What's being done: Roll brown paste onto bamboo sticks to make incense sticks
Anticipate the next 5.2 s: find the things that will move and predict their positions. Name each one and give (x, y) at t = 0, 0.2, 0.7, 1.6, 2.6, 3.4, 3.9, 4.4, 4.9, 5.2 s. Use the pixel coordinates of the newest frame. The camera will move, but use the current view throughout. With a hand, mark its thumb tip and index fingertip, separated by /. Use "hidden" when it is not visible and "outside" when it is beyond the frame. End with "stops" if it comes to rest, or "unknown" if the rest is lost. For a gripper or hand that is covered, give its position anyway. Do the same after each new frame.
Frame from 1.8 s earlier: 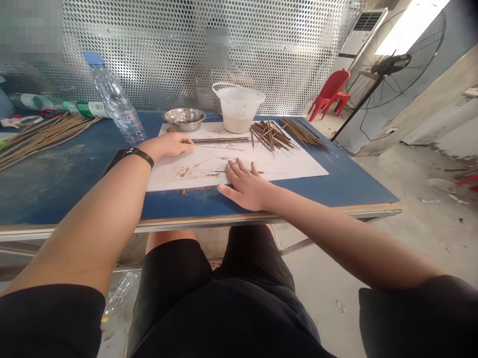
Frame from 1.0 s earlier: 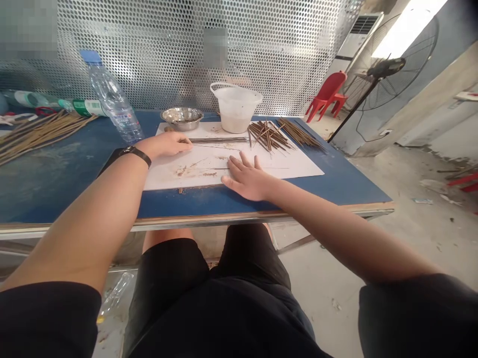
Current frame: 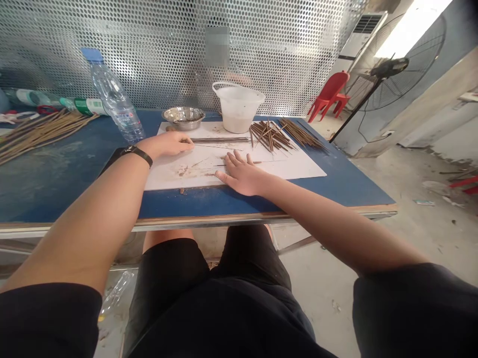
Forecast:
bamboo stick coated in brown paste: (246, 163) (248, 169) (249, 165) (252, 165) (251, 171) (250, 173) (237, 169) (213, 167) (215, 172) (216, 166)
right hand: (213, 172)/(225, 158) (218, 185)/(227, 165) (220, 173)/(229, 158) (226, 174)/(235, 159) (225, 185)/(237, 167) (282, 178)/(279, 176) (272, 170)/(269, 173) (212, 166)/(215, 158) (191, 191)/(207, 166) (192, 176)/(206, 157)

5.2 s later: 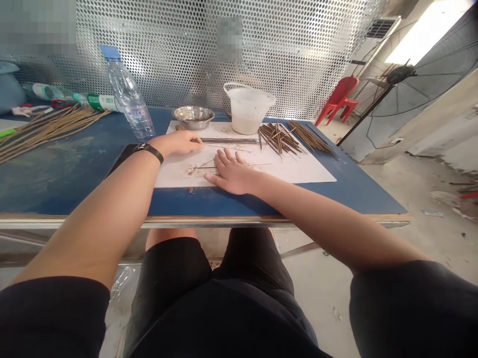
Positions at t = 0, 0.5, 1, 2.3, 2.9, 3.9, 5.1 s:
bamboo stick coated in brown paste: (224, 166) (227, 169) (228, 170) (231, 164) (232, 171) (233, 164) (238, 173)
right hand: (201, 175)/(214, 157) (204, 182)/(217, 161) (210, 186)/(221, 163) (207, 172)/(220, 155) (207, 179)/(220, 161) (207, 167)/(221, 152) (220, 198)/(227, 174)

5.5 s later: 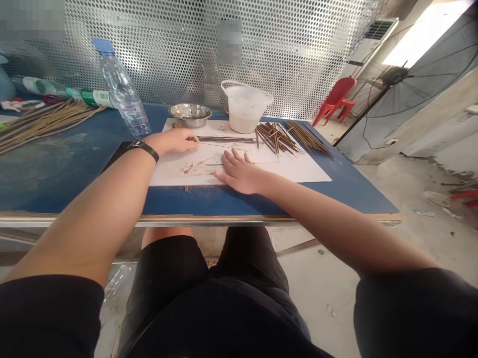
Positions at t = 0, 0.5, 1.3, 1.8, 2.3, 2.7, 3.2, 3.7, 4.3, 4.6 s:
left hand: (201, 147)/(198, 145) (201, 147)/(197, 145) (202, 148)/(198, 145) (202, 147)/(198, 146) (202, 148)/(198, 146) (203, 148)/(198, 145) (202, 148)/(198, 145) (202, 148)/(197, 146) (211, 164)/(206, 160) (215, 164)/(208, 162)
right hand: (210, 172)/(221, 157) (216, 191)/(225, 169) (220, 191)/(227, 165) (212, 176)/(220, 158) (216, 174)/(224, 158) (223, 188)/(228, 167) (225, 158)/(235, 145) (229, 169)/(235, 153) (267, 116)/(277, 139) (275, 127)/(291, 141)

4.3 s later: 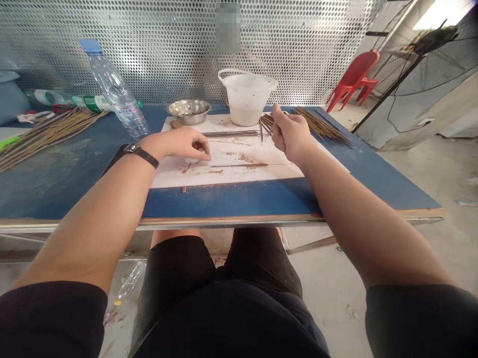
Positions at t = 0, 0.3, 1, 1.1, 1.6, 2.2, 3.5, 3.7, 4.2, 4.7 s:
bamboo stick coated in brown paste: (243, 165) (243, 165) (224, 159) (222, 156) (213, 164) (214, 160) (216, 161) (217, 161) (215, 167) (215, 165)
left hand: (210, 162)/(207, 158) (214, 161)/(209, 160) (218, 146)/(213, 143) (222, 152)/(216, 143) (218, 186)/(212, 159) (216, 192)/(215, 157) (220, 188)/(215, 156) (221, 188)/(216, 156) (217, 194)/(213, 163) (217, 194)/(212, 164)
right hand: (269, 103)/(281, 130) (278, 116)/(298, 131) (262, 161)/(262, 162) (257, 158)/(255, 160) (249, 150)/(249, 158) (251, 145)/(250, 155) (249, 151)/(248, 156) (248, 153)/(247, 159) (247, 154)/(246, 160) (244, 165)/(248, 168)

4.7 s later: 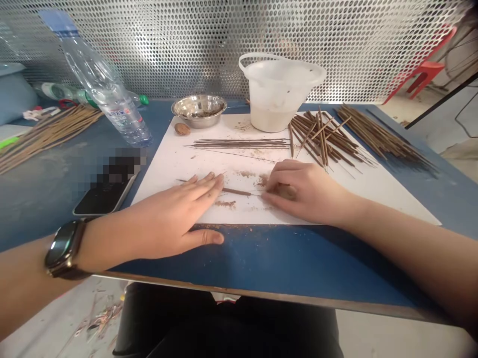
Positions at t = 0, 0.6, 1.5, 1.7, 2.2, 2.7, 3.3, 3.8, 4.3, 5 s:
bamboo stick coated in brown paste: (224, 189) (223, 179) (226, 173) (224, 187) (223, 185) (224, 192) (225, 191) (229, 182) (230, 178) (230, 175)
left hand: (223, 240)/(221, 184) (229, 219)/(224, 170) (238, 219)/(228, 168) (228, 259)/(226, 189) (220, 246)/(213, 183) (220, 266)/(219, 196) (230, 269)/(220, 196) (238, 241)/(229, 181) (242, 236)/(234, 180) (233, 180)/(227, 150)
right hand: (265, 193)/(270, 198) (263, 189)/(273, 194) (275, 173)/(284, 188) (275, 174)/(283, 188) (277, 173)/(284, 188) (286, 167)/(287, 180) (288, 164)/(291, 177) (288, 164)/(292, 177) (285, 165)/(285, 182) (279, 164)/(283, 177)

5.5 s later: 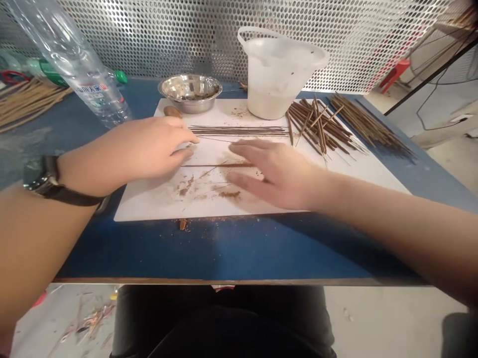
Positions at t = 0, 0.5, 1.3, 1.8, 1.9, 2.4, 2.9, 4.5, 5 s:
bamboo stick coated in brown paste: (228, 165) (231, 171) (232, 164) (229, 161) (230, 160) (234, 160) (235, 166) (237, 159) (225, 162)
left hand: (195, 145)/(193, 149) (198, 153)/(198, 154) (196, 148)/(193, 156) (200, 152)/(198, 149) (201, 152)/(200, 147) (201, 152)/(199, 136) (202, 153)/(199, 135) (206, 156)/(202, 140) (197, 147)/(198, 149)
right hand: (228, 174)/(226, 158) (180, 228)/(200, 174) (196, 208)/(201, 164) (198, 194)/(204, 155) (200, 196)/(206, 156) (201, 190)/(207, 153) (197, 205)/(211, 162) (273, 153)/(276, 158) (262, 151)/(262, 156)

